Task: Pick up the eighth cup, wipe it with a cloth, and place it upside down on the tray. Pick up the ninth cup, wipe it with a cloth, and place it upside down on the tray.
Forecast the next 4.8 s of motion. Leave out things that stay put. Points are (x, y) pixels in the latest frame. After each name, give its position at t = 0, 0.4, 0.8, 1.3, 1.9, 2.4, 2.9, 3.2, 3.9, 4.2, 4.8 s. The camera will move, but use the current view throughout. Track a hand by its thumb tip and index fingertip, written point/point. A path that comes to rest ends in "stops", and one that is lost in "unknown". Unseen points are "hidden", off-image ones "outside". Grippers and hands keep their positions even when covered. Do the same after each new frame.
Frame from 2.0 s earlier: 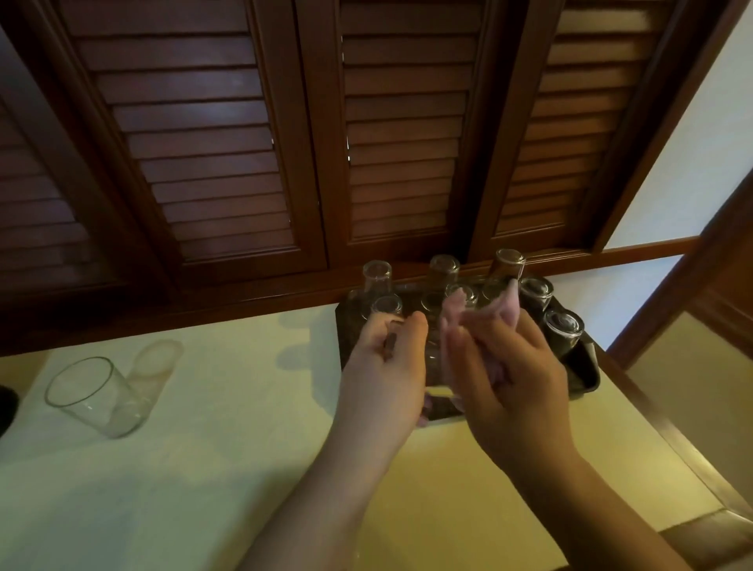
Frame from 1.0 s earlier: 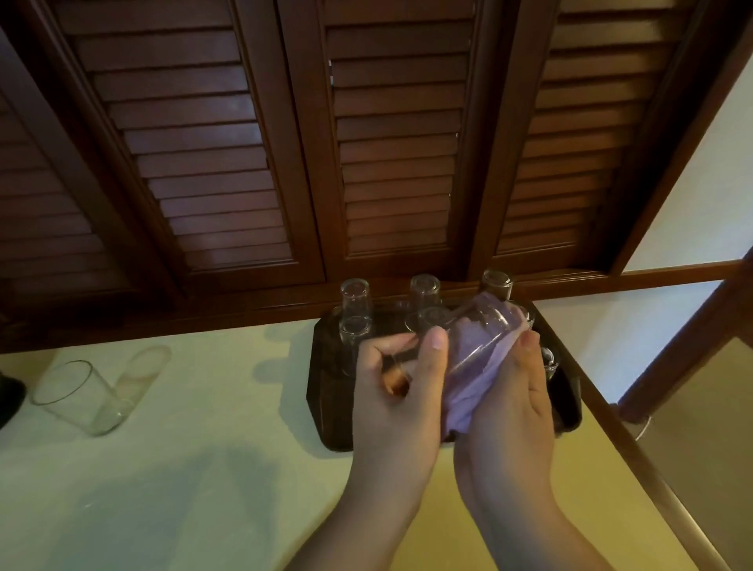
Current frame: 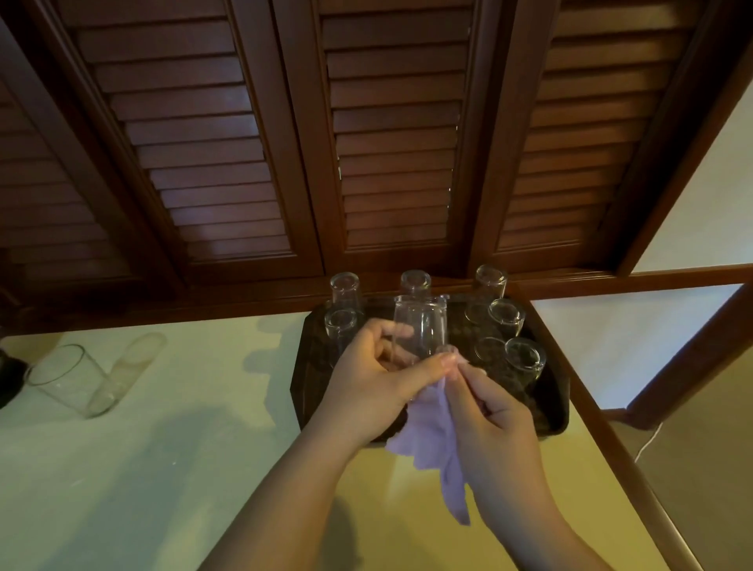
clear drinking glass: (420, 339) (408, 354) (416, 380) (431, 380) (440, 375) stops
clear drinking glass: (73, 380) (73, 380) (73, 380) (73, 380) (73, 380) (73, 380) (70, 379) (77, 373) (101, 353) (116, 341) (166, 316)
purple cloth: (435, 433) (476, 416) (458, 439) (460, 438) (443, 415) (229, 406) (121, 448) (117, 409) (69, 318) (85, 341) (147, 323)
left hand: (453, 358)/(418, 331) (440, 371)/(398, 333) (447, 392)/(407, 356) (456, 392)/(417, 355) (413, 372)/(374, 346) (118, 409)/(111, 413) (91, 377)/(29, 358) (93, 367)/(61, 363) (53, 323)/(125, 319) (67, 292)/(144, 298) (163, 328)/(199, 290)
right hand: (452, 363)/(430, 359) (459, 444)/(448, 421) (456, 469)/(444, 431) (460, 475)/(444, 436) (440, 441)/(422, 420) (226, 410)/(212, 373) (113, 408)/(114, 428) (128, 371)/(119, 378) (71, 330)/(71, 279) (93, 367)/(75, 326) (168, 299)/(142, 255)

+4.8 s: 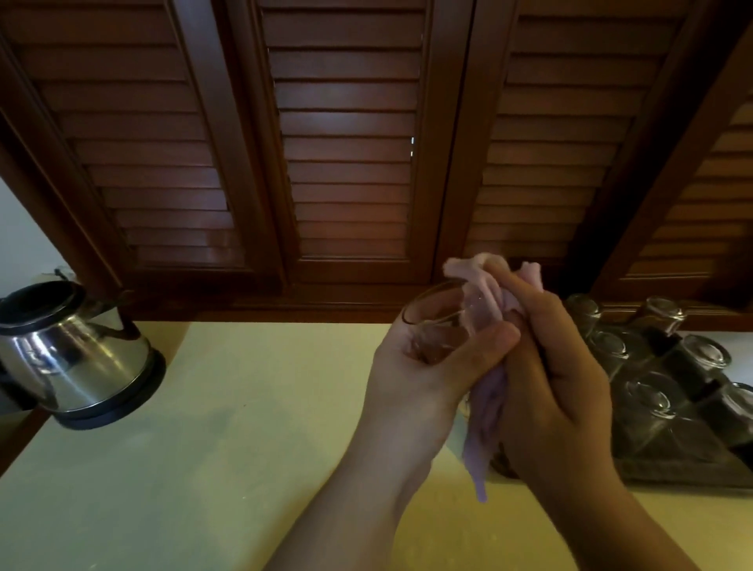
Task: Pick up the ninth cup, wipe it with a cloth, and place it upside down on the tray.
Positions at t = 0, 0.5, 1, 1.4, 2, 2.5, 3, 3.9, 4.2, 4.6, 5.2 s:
clear drinking glass: (445, 333) (489, 343) (558, 406) (524, 369) (509, 383) (519, 365) (552, 360) (536, 350) (535, 322) (539, 339) (542, 329)
purple cloth: (486, 347) (544, 314) (614, 450) (566, 420) (558, 380) (576, 359) (602, 366) (596, 358) (582, 375) (599, 372) (583, 383)
left hand: (508, 355)/(487, 308) (552, 359)/(488, 284) (625, 412)/(561, 336) (560, 354)/(502, 317) (485, 321)/(554, 342) (486, 310)/(553, 335) (529, 303)/(569, 319) (522, 283)/(555, 325) (553, 253)/(557, 295) (519, 274)/(563, 292) (547, 258)/(562, 297)
right hand: (509, 321)/(490, 269) (560, 349)/(527, 307) (567, 376)/(558, 403) (578, 350)/(540, 347) (561, 368)/(542, 333) (576, 333)/(566, 293) (602, 306)/(591, 263) (598, 337)/(593, 294) (584, 390)/(579, 334) (607, 315)/(600, 265) (585, 381)/(589, 323)

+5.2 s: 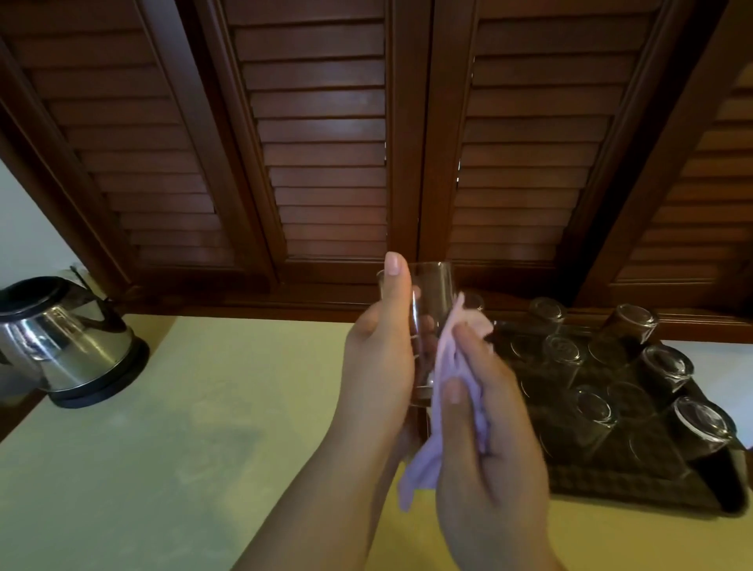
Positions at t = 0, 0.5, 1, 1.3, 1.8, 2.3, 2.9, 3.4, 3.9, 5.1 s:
clear drinking glass: (425, 330) (419, 326) (410, 322) (419, 324) (424, 320) (420, 324) (413, 317) (401, 316) (403, 330) (416, 338)
purple cloth: (447, 383) (438, 369) (434, 372) (447, 355) (445, 352) (444, 366) (431, 364) (415, 360) (423, 346) (448, 353)
left hand: (400, 262)/(457, 300) (398, 258)/(449, 305) (391, 259)/(447, 295) (419, 275)/(461, 290) (408, 270)/(456, 284) (397, 261)/(453, 287) (394, 240)/(450, 302) (392, 244)/(433, 306) (401, 266)/(447, 317) (373, 274)/(449, 295)
right hand: (452, 382)/(457, 326) (439, 376)/(449, 316) (442, 365)/(446, 315) (469, 289)/(458, 252) (469, 295)/(456, 255) (461, 312)/(448, 272) (440, 367)/(439, 312) (413, 378)/(410, 323) (427, 348)/(421, 296) (465, 324)/(446, 282)

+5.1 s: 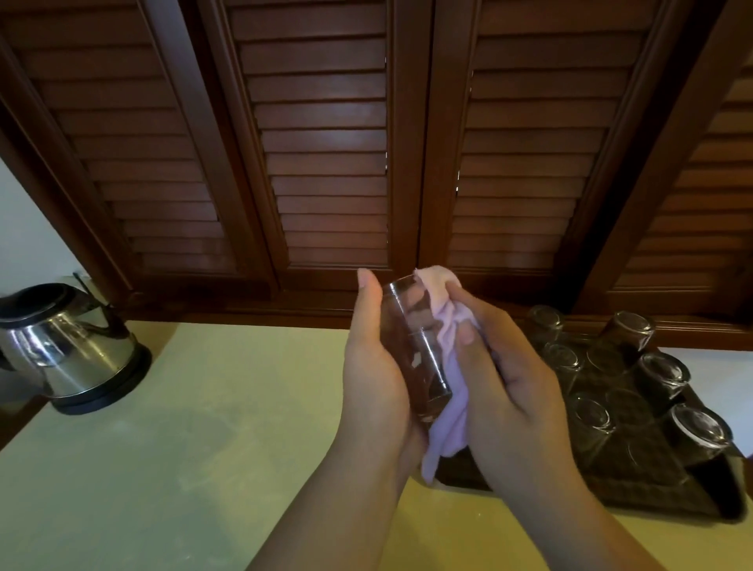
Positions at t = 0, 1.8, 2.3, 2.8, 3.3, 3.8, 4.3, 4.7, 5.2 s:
clear drinking glass: (418, 345) (408, 351) (439, 361) (445, 377) (444, 368) (478, 331) (456, 323) (464, 351) (504, 367)
purple cloth: (449, 359) hidden (470, 362) (473, 427) (479, 349) (497, 370) (483, 361) (488, 369) (529, 420)
left hand: (376, 283)/(450, 302) (389, 307)/(380, 298) (408, 308)/(423, 322) (424, 356)/(414, 327) (402, 327)/(429, 343) (476, 357)/(452, 341) (480, 327)/(487, 342) (474, 318)/(487, 325) (521, 334)/(501, 325)

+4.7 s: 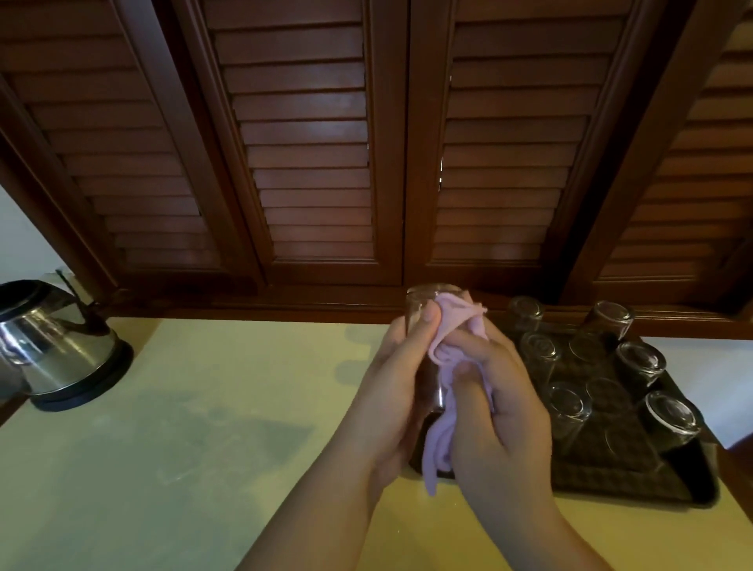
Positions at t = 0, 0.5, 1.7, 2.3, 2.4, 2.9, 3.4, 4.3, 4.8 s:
clear drinking glass: (431, 341) (460, 355) (449, 401) (459, 403) (458, 403) (457, 403) (456, 406) stops
purple cloth: (451, 359) (484, 407) (481, 482) (487, 485) (488, 486) (482, 492) (477, 483) (478, 473) (610, 534)
left hand: (438, 308)/(457, 315) (480, 323)/(467, 315) (487, 401)/(440, 367) (492, 409)/(445, 370) (491, 409)/(442, 368) (489, 414)/(437, 368) (485, 414)/(438, 374) (458, 419)/(415, 377) (455, 442)/(422, 404)
right hand: (463, 362)/(434, 332) (510, 361)/(489, 323) (480, 526)/(469, 512) (486, 523)/(469, 496) (490, 522)/(472, 500) (490, 519)/(481, 474) (487, 515)/(473, 471) (501, 508)/(480, 477) (633, 545)/(619, 523)

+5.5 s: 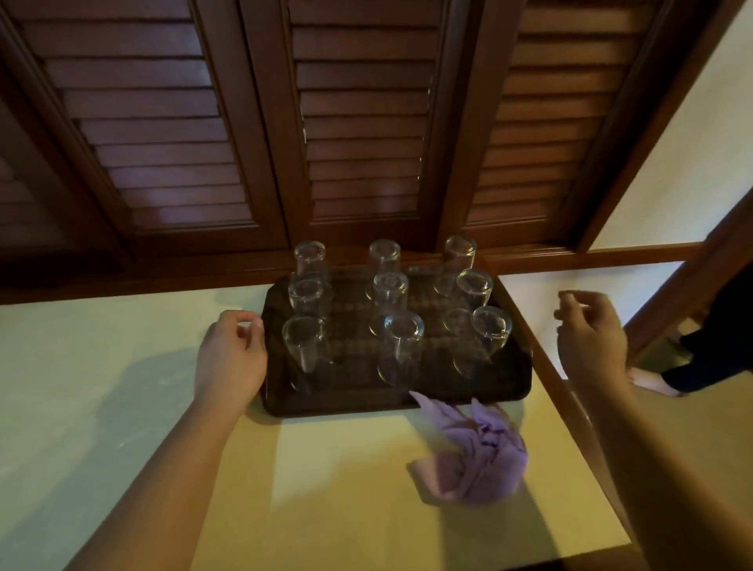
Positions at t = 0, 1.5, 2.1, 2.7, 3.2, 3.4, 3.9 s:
clear drinking glass: (401, 348) (373, 345) (252, 391) (160, 464) (164, 461) stops
clear drinking glass: (308, 352) (269, 354) (105, 420) outside (4, 490) (3, 490) (9, 486)
dark serving tray: (394, 339) (366, 335) (238, 384) (132, 454) (138, 451) (135, 452) (128, 453)
left hand: (259, 320)/(252, 314) (236, 292)/(231, 325) (67, 342)/(62, 382) outside outside outside outside
right hand: (567, 295)/(563, 293) (468, 282)/(480, 308) (368, 305)/(387, 333) (295, 369)/(312, 401) (293, 371)/(315, 399) (291, 371)/(311, 400) (284, 379)/(308, 386)

